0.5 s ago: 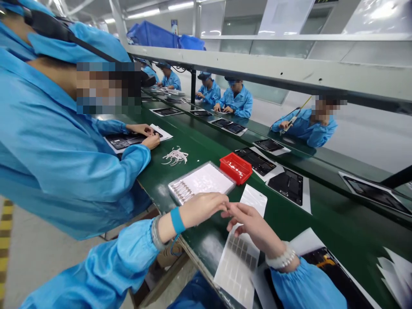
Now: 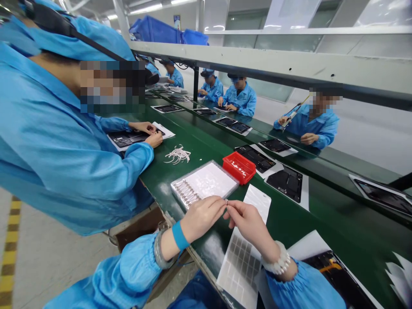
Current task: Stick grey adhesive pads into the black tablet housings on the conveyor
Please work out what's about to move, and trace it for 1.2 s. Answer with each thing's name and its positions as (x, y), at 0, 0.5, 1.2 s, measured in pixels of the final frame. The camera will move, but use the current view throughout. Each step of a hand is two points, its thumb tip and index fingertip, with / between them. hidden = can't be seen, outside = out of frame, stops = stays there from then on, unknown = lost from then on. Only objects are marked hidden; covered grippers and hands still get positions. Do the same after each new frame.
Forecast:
small metal part with thin wires: (227, 202) (224, 198) (256, 223)
left hand: (224, 208)/(226, 204) (220, 198)/(218, 203) (258, 219)/(249, 235)
right hand: (227, 208)/(221, 209) (225, 203)/(223, 212) (264, 230)/(251, 229)

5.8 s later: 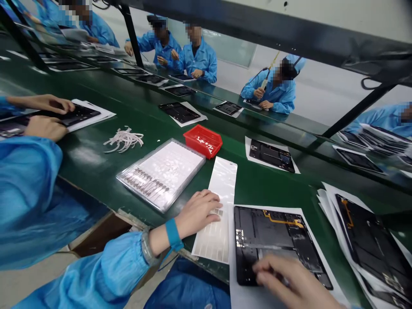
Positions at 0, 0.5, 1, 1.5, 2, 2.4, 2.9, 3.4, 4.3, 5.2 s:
grey adhesive pad: hidden hidden hidden (220, 208) (256, 233) (265, 238) (257, 243) (256, 242) (256, 241) (259, 241)
left hand: (219, 219)/(221, 210) (222, 209)/(218, 209) (222, 207)/(218, 209) (221, 209)/(215, 209) (253, 235)/(250, 243) (263, 244)/(259, 237) (252, 261)/(257, 254) (249, 256)/(254, 251) (250, 260)/(257, 243) (263, 262)/(257, 245)
right hand: (258, 273)/(254, 279) (237, 241)/(243, 250) (225, 209)/(225, 210) (224, 207)/(225, 212) (261, 230)/(259, 241) (273, 235)/(273, 245) (264, 239)/(263, 249) (262, 239)/(261, 249) (261, 239)/(260, 248) (279, 231)/(279, 239)

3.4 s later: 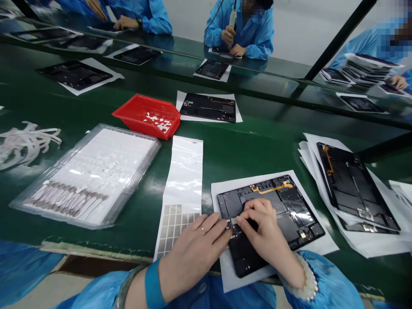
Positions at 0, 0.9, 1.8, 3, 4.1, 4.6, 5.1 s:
left hand: (226, 240)/(231, 232) (228, 242)/(234, 223) (240, 245)/(234, 225) (231, 222)/(234, 217) (240, 246)/(243, 222) (75, 198)/(77, 195) (25, 197)/(57, 197)
right hand: (240, 216)/(240, 226) (239, 217)/(239, 226) (258, 203)/(259, 210) (257, 203)/(258, 211) (257, 207)/(258, 212) unknown

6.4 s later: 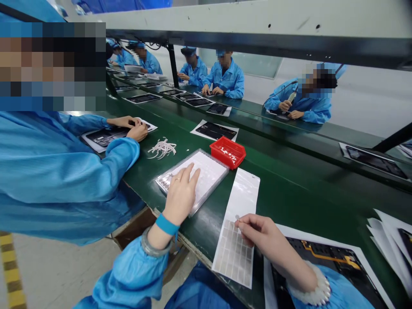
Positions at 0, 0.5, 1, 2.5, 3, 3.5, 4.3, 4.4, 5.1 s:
black tablet housing on white paper: (322, 275) (322, 275) (344, 290) (339, 236) (323, 170) stops
black tablet housing on white paper: (407, 245) (407, 245) (407, 245) (407, 245) outside outside outside outside (350, 304)
small metal part with thin wires: (237, 220) (287, 272) hidden hidden hidden hidden hidden hidden hidden
left hand: (200, 189)/(210, 181) (286, 269)/(283, 279) (288, 303)/(288, 292) unknown
right hand: (235, 224)/(240, 236) (288, 272)/(287, 279) outside (389, 217)/(382, 215) (378, 192)/(381, 192) outside outside outside outside

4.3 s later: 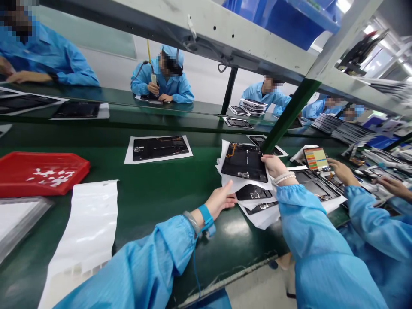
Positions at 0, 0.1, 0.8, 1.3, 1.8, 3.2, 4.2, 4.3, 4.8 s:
black tablet housing on white paper: (245, 162) (237, 171) (189, 242) (188, 238) stops
white backing sheet of grey adhesive pads: (84, 249) (84, 249) (84, 249) (84, 264) (94, 257) (92, 265) (94, 261) stops
grey adhesive pad: hidden hidden hidden hidden hidden (56, 278) (157, 259) stops
left hand: (232, 182)/(235, 190) (222, 182)/(224, 186) (126, 239)/(135, 232) (69, 284)/(77, 265) (34, 278)/(43, 249) (69, 273)/(54, 293) (132, 295)/(151, 272) (133, 297)/(152, 272) (147, 292)/(154, 263)
right hand: (256, 154)/(256, 155) (254, 160)/(255, 160) (215, 251)/(221, 235) (123, 281)/(124, 283) (93, 258)/(94, 261) (72, 267)/(67, 282) (163, 251)/(163, 261) stops

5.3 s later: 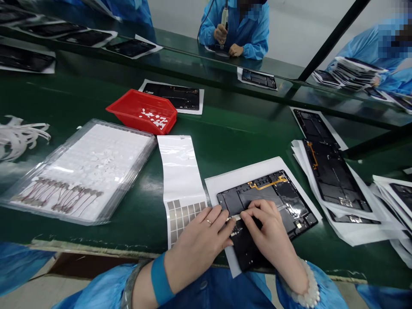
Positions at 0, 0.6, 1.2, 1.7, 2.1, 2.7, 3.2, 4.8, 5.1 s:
black tablet housing on white paper: (317, 127) (317, 127) (317, 127) (317, 127) (317, 127) (317, 127) (317, 127) hidden (314, 162)
left hand: (233, 239)/(235, 220) (234, 232)/(232, 222) (233, 235)/(235, 217) (236, 237)/(236, 217) (234, 239)/(234, 217) (233, 238)/(235, 219) (235, 239)/(236, 218) (236, 228)/(234, 217) (248, 237)/(250, 201)
right hand: (247, 211)/(244, 214) (256, 204)/(253, 204) (255, 205)/(253, 206) stops

